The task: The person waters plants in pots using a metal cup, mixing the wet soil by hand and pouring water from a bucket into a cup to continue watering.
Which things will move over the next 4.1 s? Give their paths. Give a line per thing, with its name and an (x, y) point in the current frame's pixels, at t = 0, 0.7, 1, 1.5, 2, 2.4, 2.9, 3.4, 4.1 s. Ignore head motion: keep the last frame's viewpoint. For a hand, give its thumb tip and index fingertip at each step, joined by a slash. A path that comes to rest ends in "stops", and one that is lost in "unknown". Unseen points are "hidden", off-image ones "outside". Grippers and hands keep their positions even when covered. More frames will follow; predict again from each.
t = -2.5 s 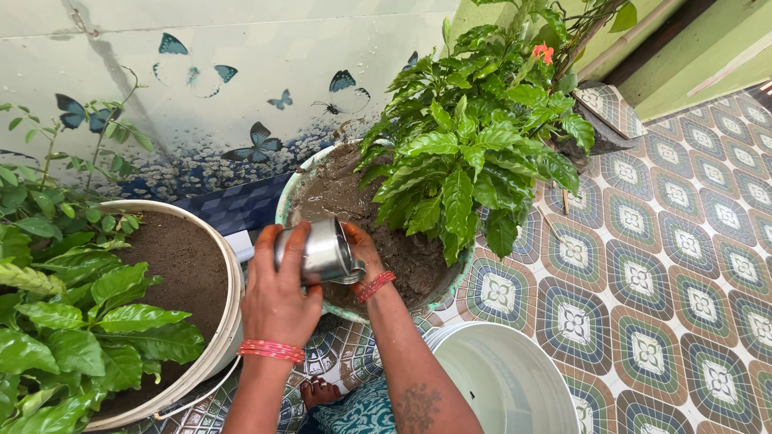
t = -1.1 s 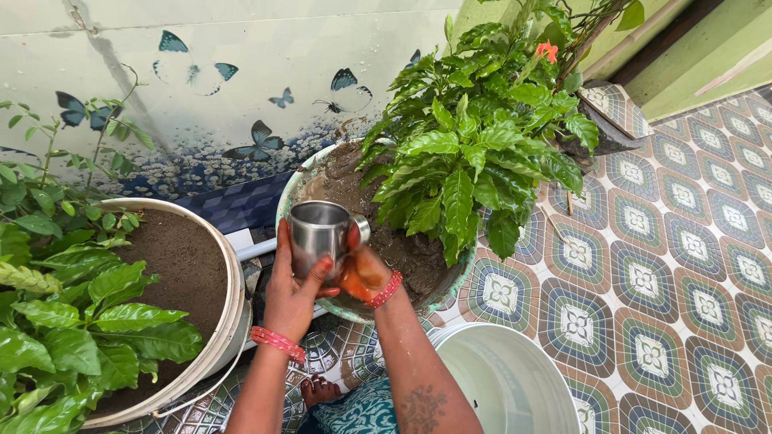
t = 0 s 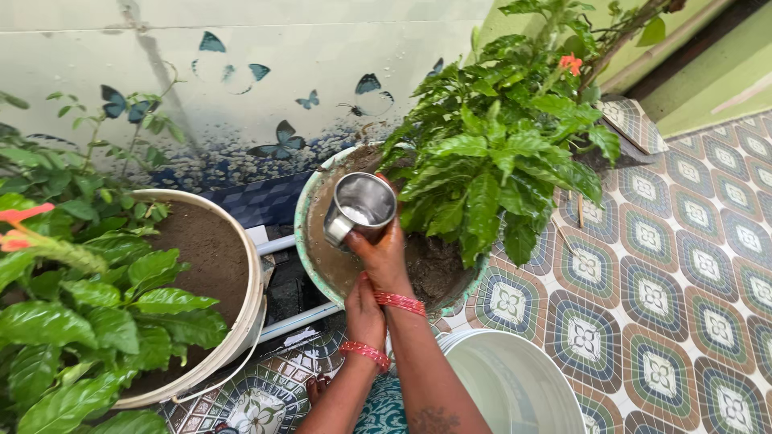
stainless steel cup with handle: (363, 207) (321, 242) (360, 257) (373, 278) outside (474, 425) (467, 406) (458, 379) (238, 368)
left hand: (357, 276)/(376, 271) (278, 254)/(285, 221) (381, 276)/(360, 233) (388, 291)/(339, 263) (441, 397)/(430, 372) (326, 353)/(312, 340) (336, 370)/(319, 347) (339, 405)/(322, 349) (287, 391)/(204, 347)
right hand: (343, 231)/(375, 178) (375, 219)/(352, 208) (360, 223)/(338, 222) (437, 290)/(428, 257) outside/(479, 418) outside/(439, 426) (467, 433)/(466, 423) (479, 415)/(485, 399) (274, 381)/(265, 354)

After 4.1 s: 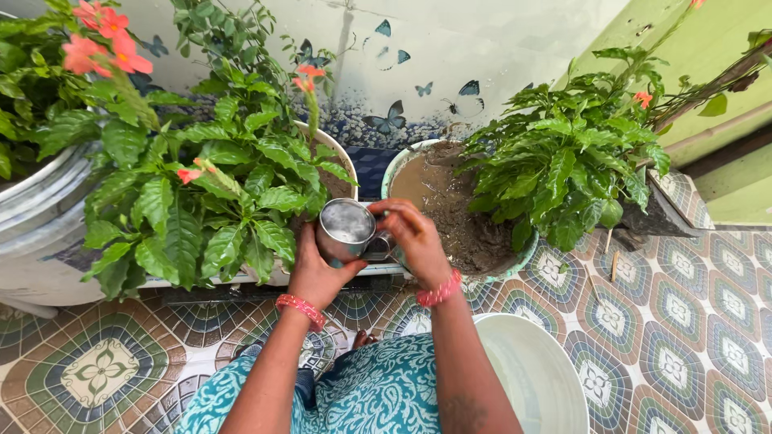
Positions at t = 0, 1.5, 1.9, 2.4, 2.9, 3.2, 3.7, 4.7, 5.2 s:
stainless steel cup with handle: (345, 230) (346, 248) (353, 250) (364, 225) (389, 208) (369, 237) (301, 296) (313, 274) (325, 263)
left hand: (366, 265)/(319, 218) (366, 274)/(326, 237) (375, 272)/(340, 243) (387, 245)/(338, 221) (378, 232)/(356, 211) (334, 270)/(335, 261) (248, 253)/(253, 243) (274, 247)/(267, 244) (214, 248)/(249, 242)
right hand: (376, 235)/(371, 221) (362, 197)/(337, 194) (368, 192)/(337, 189) (414, 212)/(371, 188) (388, 241)/(403, 180) (374, 272)/(374, 212) (295, 322)/(312, 270) (298, 299)/(324, 245) (312, 289)/(334, 234)

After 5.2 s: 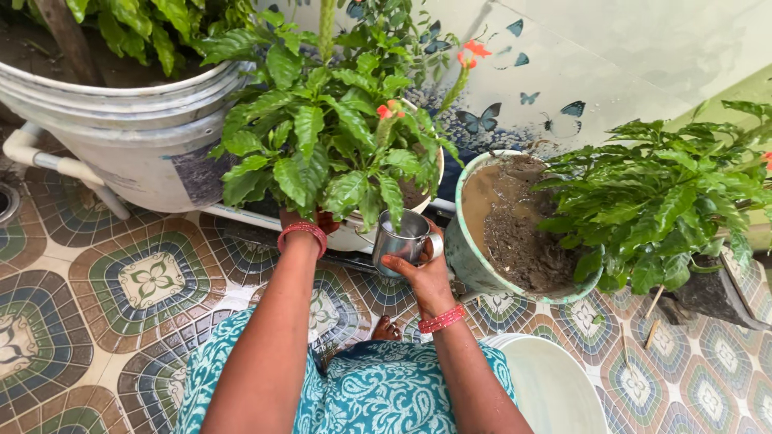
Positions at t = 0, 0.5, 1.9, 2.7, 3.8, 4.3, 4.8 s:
stainless steel cup with handle: (401, 242) (395, 242) (438, 254) (435, 239) (441, 234) (444, 235) (425, 233)
left hand: (287, 199)/(318, 203) (332, 204)/(321, 199) (320, 206)/(306, 203) (367, 229)/(367, 247) (345, 257)/(340, 221) (319, 235)/(307, 205) (391, 256)/(392, 236)
right hand: (384, 262)/(416, 218) (381, 264)/(412, 214) (431, 274)/(449, 226) (425, 264)/(448, 219) (430, 249)/(459, 210) (433, 250)/(459, 209) (413, 261)/(440, 208)

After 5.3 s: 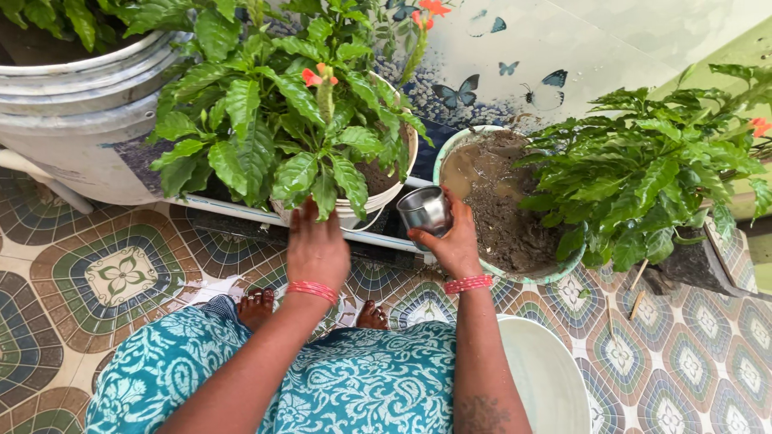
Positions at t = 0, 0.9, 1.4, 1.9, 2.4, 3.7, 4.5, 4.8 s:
stainless steel cup with handle: (426, 216) (441, 216) (449, 213) (426, 218) (365, 218) (493, 414) (510, 382) (542, 331)
left hand: (334, 235)/(330, 203) (367, 243)/(364, 210) (399, 232)/(403, 202) (325, 251)/(332, 218) (326, 235)/(328, 219) (274, 182)/(277, 185) (314, 197)/(313, 194) (312, 181)/(310, 187)
right hand: (410, 235)/(445, 186) (427, 229)/(463, 193) (432, 223)/(472, 191) (417, 238)/(442, 188) (364, 243)/(383, 184) (475, 402)/(491, 368) (495, 392)/(507, 375) (547, 364)/(558, 353)

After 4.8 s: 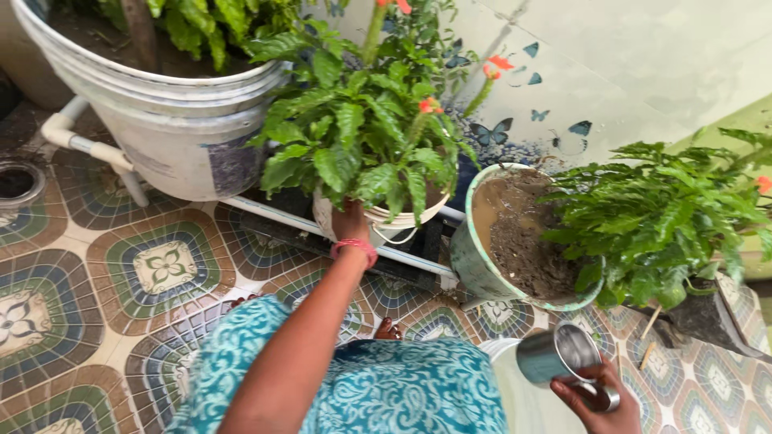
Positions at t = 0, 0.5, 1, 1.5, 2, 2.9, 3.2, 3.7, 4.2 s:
stainless steel cup with handle: (557, 356) (377, 261) (394, 261) (410, 259) (407, 258) (405, 257) (395, 257) (389, 261) (394, 264)
left hand: (356, 198)/(352, 203) (334, 189)/(337, 184) (334, 192)/(334, 189) (335, 194)/(303, 191) (352, 216)/(347, 202) (359, 207)/(353, 201) (351, 212)/(348, 209) (322, 202)/(308, 194) (346, 214)/(352, 222)
right hand: (562, 387)/(573, 378) (375, 276)/(391, 257) (391, 276)/(412, 264) (407, 272)/(426, 258) (404, 271)/(421, 256) (407, 275)/(419, 260) (397, 276)/(409, 261) stops

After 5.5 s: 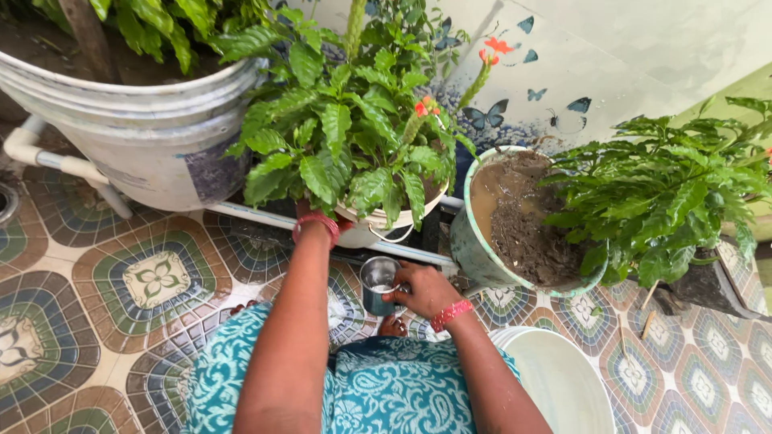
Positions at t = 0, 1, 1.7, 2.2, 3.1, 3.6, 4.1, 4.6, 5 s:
stainless steel cup with handle: (380, 285) (390, 242) hidden hidden (568, 376) (466, 282) (429, 259) (422, 232) (431, 246)
left hand: (314, 188)/(324, 190) (320, 182)/(322, 182) (301, 196)/(306, 198) (297, 179)/(302, 181) (359, 246)/(343, 203) (370, 231)/(374, 230) (377, 223)/(380, 229) (425, 267)/(402, 200) (426, 276)/(435, 215)
right hand: (384, 301)/(395, 289) (405, 259)/(413, 244) (488, 420)/(494, 427) (461, 421)/(463, 413) (573, 399)/(572, 392) (478, 295)/(490, 282) (435, 270)/(438, 266) (443, 248)/(441, 246) (410, 254)/(410, 245)

